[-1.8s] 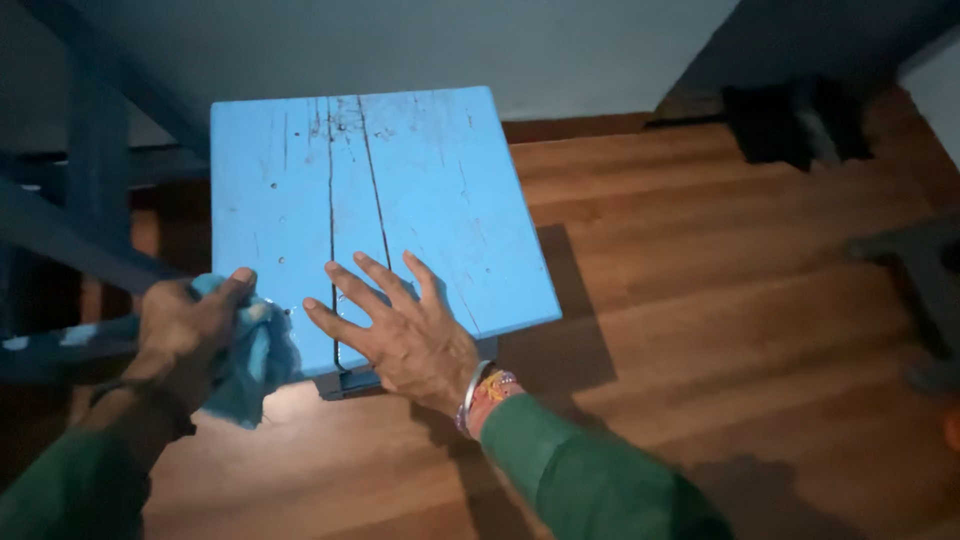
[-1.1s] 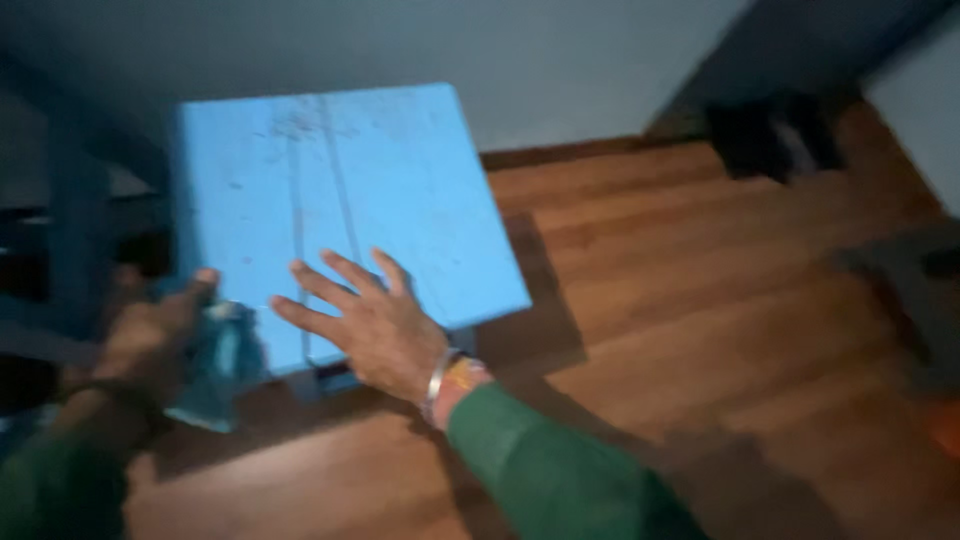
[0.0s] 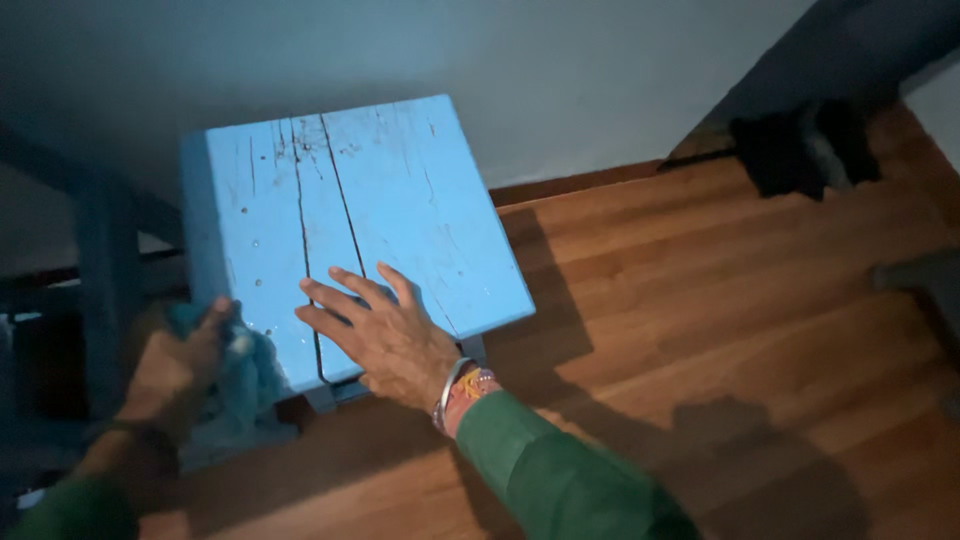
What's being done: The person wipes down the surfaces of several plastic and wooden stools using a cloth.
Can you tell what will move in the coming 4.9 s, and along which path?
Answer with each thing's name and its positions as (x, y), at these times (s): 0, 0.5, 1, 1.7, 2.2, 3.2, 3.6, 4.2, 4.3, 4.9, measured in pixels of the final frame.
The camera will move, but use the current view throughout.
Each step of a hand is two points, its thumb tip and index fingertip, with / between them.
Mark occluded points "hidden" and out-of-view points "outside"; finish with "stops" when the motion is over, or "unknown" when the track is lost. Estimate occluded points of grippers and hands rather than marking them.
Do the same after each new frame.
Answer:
light blue cloth: (240, 364) (250, 362) (261, 357) (318, 340) (378, 292) (309, 261) (315, 236) (368, 323) (373, 340) (557, 285)
left hand: (224, 301)/(204, 333) (251, 326)/(227, 318) (266, 325)/(227, 310) (230, 234)/(270, 253) (318, 248)/(350, 288) (255, 223)/(247, 253) (255, 235)/(241, 252) (304, 296)/(268, 288) (311, 297)/(279, 291) (373, 306)/(337, 279)
right hand: (373, 357)/(298, 311) (344, 405)/(308, 318) (339, 396)/(312, 328) (343, 321)/(356, 308) (369, 294)/(387, 268) (351, 276)/(333, 247) (367, 268)/(347, 225) (390, 385)/(372, 374) (392, 380)/(369, 352) (526, 314)/(536, 259)

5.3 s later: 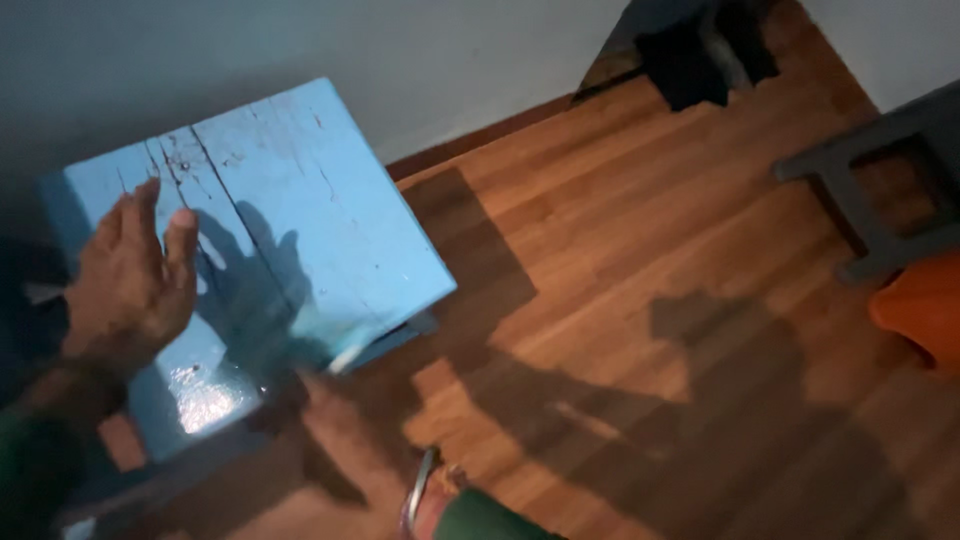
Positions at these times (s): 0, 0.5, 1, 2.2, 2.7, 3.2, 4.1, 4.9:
light blue cloth: (322, 342) (199, 268) (237, 200) (472, 244) (446, 276) (227, 298) outside hidden
left hand: (195, 218)/(157, 191) (165, 236)/(134, 209) (33, 300)/(8, 293) (156, 299)/(108, 295) (219, 295)/(175, 278) (200, 246)/(155, 215) outside unknown
right hand: (346, 362)/(330, 304) (253, 298)/(203, 277) (290, 224)/(275, 202) (424, 297)/(456, 268) (435, 297)/(453, 281) (225, 348)/(252, 287) outside unknown

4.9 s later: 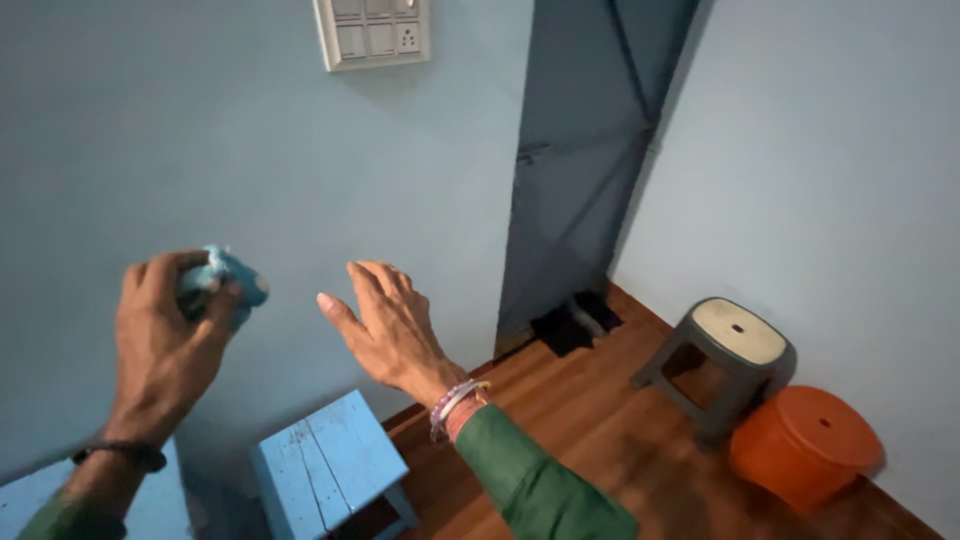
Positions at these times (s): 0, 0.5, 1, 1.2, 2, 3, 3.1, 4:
light blue cloth: (222, 285) (222, 284) (204, 276) (198, 276) (247, 353) (321, 445) (290, 451) outside
left hand: (233, 291)/(205, 265) (233, 292)/(205, 263) (227, 301)/(195, 263) (232, 309)/(193, 265) (275, 387)/(196, 345) (319, 459)/(257, 411) (297, 474)/(229, 423) outside
right hand: (325, 301)/(354, 267) (336, 292)/(362, 257) (328, 305)/(357, 250) (338, 311)/(367, 243) (373, 372)/(385, 264) (436, 445)/(435, 329) (400, 465)/(407, 345) outside

